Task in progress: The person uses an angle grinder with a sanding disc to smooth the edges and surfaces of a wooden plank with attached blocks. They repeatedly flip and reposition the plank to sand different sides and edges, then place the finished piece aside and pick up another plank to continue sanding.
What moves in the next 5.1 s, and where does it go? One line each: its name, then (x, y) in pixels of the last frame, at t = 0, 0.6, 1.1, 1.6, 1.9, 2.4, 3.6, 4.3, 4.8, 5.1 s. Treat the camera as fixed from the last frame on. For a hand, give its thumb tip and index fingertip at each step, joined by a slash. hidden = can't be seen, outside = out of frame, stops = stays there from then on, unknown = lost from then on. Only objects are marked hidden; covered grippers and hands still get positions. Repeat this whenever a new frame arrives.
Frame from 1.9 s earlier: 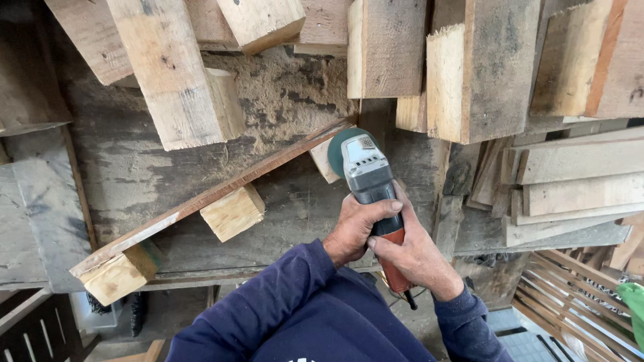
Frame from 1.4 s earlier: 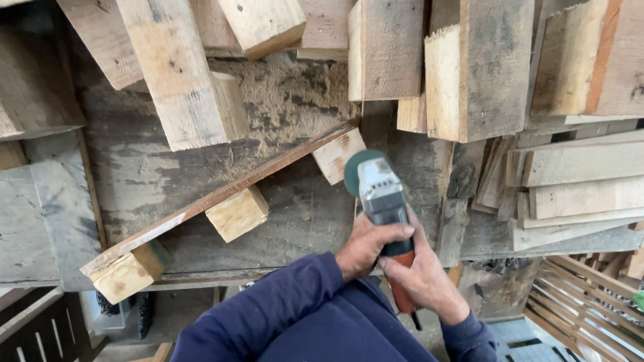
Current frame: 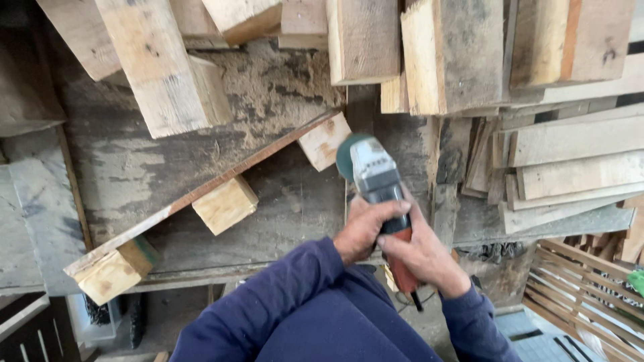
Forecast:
angle grinder with green sanding disc: (385, 198) (378, 194) (364, 212) (389, 197) (361, 203) (376, 197) (364, 191) (395, 183) (371, 205) (365, 176)
left hand: (404, 207)/(401, 199) (396, 210)/(396, 204) (382, 223)/(379, 204) (406, 207)/(406, 194) (378, 211)/(377, 198) (394, 207)/(391, 189) (381, 200)/(376, 182) (414, 192)/(414, 180) (390, 213)/(387, 199) (383, 188)/(382, 178)
right hand: (383, 243)/(399, 188) (376, 246)/(389, 196) (365, 254)/(379, 195) (387, 237)/(408, 181) (364, 250)/(378, 186) (376, 241)/(395, 183) (365, 234)/(381, 175) (391, 224)/(412, 171) (367, 246)/(387, 191) (367, 222)/(385, 166)

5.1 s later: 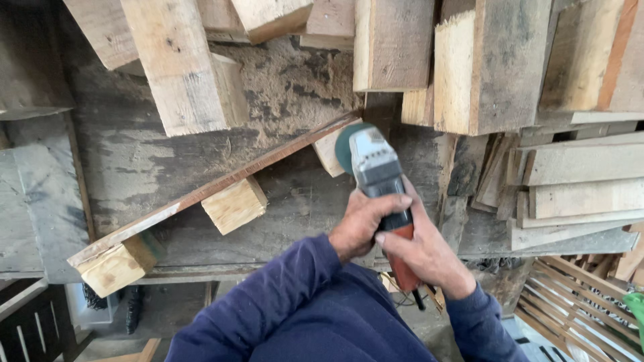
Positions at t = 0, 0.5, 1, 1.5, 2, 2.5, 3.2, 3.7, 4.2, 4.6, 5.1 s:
angle grinder with green sanding disc: (384, 191) (382, 214) (387, 219) (393, 204) (396, 209) (378, 240) (427, 242) (363, 264) (362, 283) (322, 292) (314, 321)
wooden plank with three blocks: (225, 190) (225, 190) (225, 190) (225, 190) (225, 190) (225, 190) (225, 190) (225, 190) (225, 190) (225, 190) (208, 191)
left hand: (404, 205)/(401, 193) (400, 224)/(397, 209) (406, 229)/(404, 201) (413, 211)/(412, 202) (415, 217)/(414, 213) (395, 251)/(392, 230) (447, 261)/(440, 238) (382, 278)/(381, 255) (374, 317)/(374, 275) (254, 291)/(237, 263) (229, 237)/(198, 187)
right hand: (384, 239)/(405, 180) (379, 261)/(394, 199) (383, 261)/(403, 198) (389, 251)/(405, 187) (395, 254)/(409, 202) (377, 285)/(393, 219) (419, 288)/(442, 229) (361, 309)/(383, 246) (347, 308)/(364, 269) (306, 319)/(320, 279) (294, 346)/(311, 307)

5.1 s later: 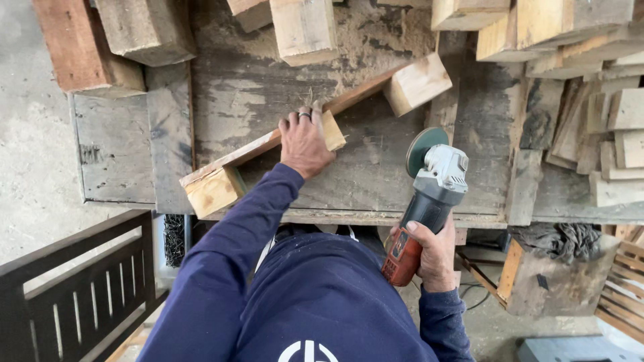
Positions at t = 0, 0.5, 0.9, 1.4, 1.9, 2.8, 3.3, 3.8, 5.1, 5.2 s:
angle grinder with green sanding disc: (429, 207) (424, 199) (424, 205) (418, 218) (444, 241) (480, 280) (518, 304) (536, 324) (403, 226) (403, 230)
wooden plank with three blocks: (310, 126) (267, 138) (245, 139) (246, 138) (281, 140) (388, 141) (403, 146) (383, 152) (306, 171) (320, 163)
left hand: (334, 153)/(314, 101) (207, 142)/(245, 109) (178, 156)/(206, 116) (257, 179)/(221, 102) (294, 182)/(293, 125) (384, 165)/(426, 148) (441, 224)/(412, 204) (436, 191)/(403, 181) (275, 224)/(272, 211) (277, 209)/(282, 194)
right hand: (412, 224)/(421, 202) (408, 221)/(417, 197) (406, 228)/(416, 199) (403, 234)/(414, 212) (427, 256)/(430, 236) (465, 288)/(464, 272) (507, 317)/(504, 292) (521, 343)/(515, 312) (383, 247)/(395, 221) (383, 245)/(393, 220)

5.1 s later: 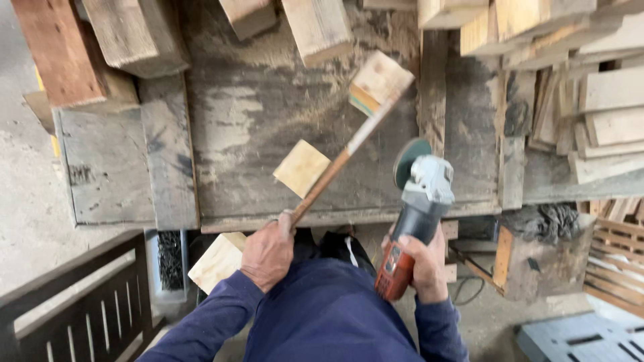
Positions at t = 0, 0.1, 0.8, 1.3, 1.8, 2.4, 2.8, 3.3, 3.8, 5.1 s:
angle grinder with green sanding disc: (418, 219) (419, 223) (443, 211) (431, 209) (376, 233) (306, 251) (313, 237) (327, 221) (331, 209) (388, 172)
wooden plank with three blocks: (318, 179) (330, 170) (319, 146) (328, 154) (336, 134) stops
left hand: (291, 232)/(287, 219) (292, 217)/(296, 203) (288, 184)/(284, 173) (304, 185)/(292, 170) (387, 248)/(377, 229) (322, 247)/(313, 232) (332, 235)/(323, 221) (349, 221)/(343, 207) (350, 216)/(348, 201) (412, 176)/(404, 166)
right hand: (403, 239)/(409, 217) (403, 237)/(407, 216) (429, 231)/(429, 206) (422, 230)/(420, 195) (377, 258)/(369, 216) (317, 276)/(300, 237) (328, 260)/(315, 221) (337, 243)/(332, 206) (338, 235)/(338, 200) (397, 194)/(396, 165)

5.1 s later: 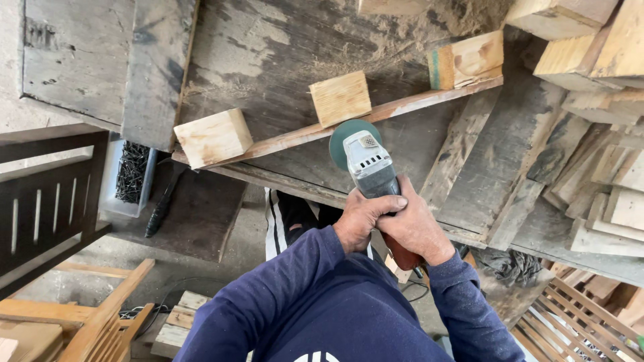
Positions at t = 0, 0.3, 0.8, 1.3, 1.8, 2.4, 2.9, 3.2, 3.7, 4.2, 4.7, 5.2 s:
angle grinder with green sanding disc: (378, 186) (401, 180) (416, 173) (438, 170) (496, 163) (384, 202) (237, 208) (281, 186) (389, 235) (433, 255) (455, 258) (435, 262)
wooden plank with three blocks: (344, 117) (344, 117) (344, 117) (344, 117) (344, 117) (344, 117) (344, 117) (344, 117) (344, 117) (334, 129) (354, 147) (365, 152)
left hand: (400, 202)/(397, 185) (421, 195)/(419, 181) (435, 191)/(434, 175) (457, 186)/(455, 173) (510, 179)/(506, 174) (404, 225)/(403, 201) (264, 213)/(262, 194) (303, 199)/(304, 178) (339, 170)/(336, 135) (346, 154)/(367, 115) (352, 163)/(379, 118) (346, 174)/(388, 161)
right hand: (377, 214)/(389, 181) (399, 207)/(410, 175) (413, 202)/(424, 171) (431, 196)/(444, 164) (484, 184)/(497, 162) (373, 233)/(385, 197) (241, 241)/(245, 191) (286, 216)/(297, 176) (369, 249)/(385, 231) (414, 268)/(424, 246) (437, 270)/(447, 241) (419, 271)/(423, 251)

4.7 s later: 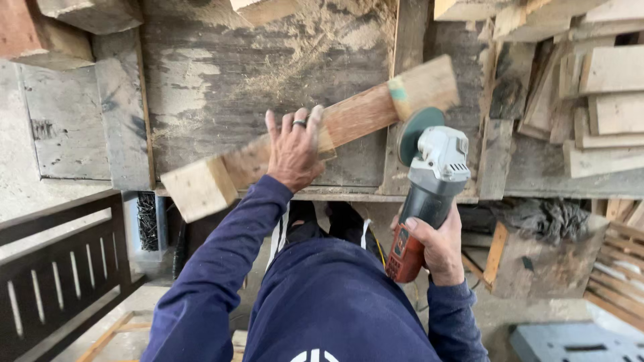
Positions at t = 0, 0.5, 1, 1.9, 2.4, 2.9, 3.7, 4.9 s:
angle grinder with green sanding disc: (428, 202) (413, 214) (445, 273) (434, 279) (429, 272) (425, 260) (418, 262) (420, 277)
wooden plank with three blocks: (307, 139) (322, 140) (326, 130) (368, 146) (365, 147) (366, 145) (367, 149) (367, 137)
left hand: (318, 154)/(317, 104) (318, 166)/(349, 139) (364, 218)/(402, 163) (440, 192)/(421, 186) (435, 185)/(416, 187) (432, 184)/(414, 187) (438, 187)/(420, 187) (436, 179)/(419, 179)
right hand: (409, 219)/(420, 189) (392, 226)/(402, 209) (429, 283)/(431, 266) (438, 286)/(421, 272) (433, 278)/(416, 267) (429, 265)/(410, 258) (422, 262)/(400, 260) (422, 282)/(410, 267)

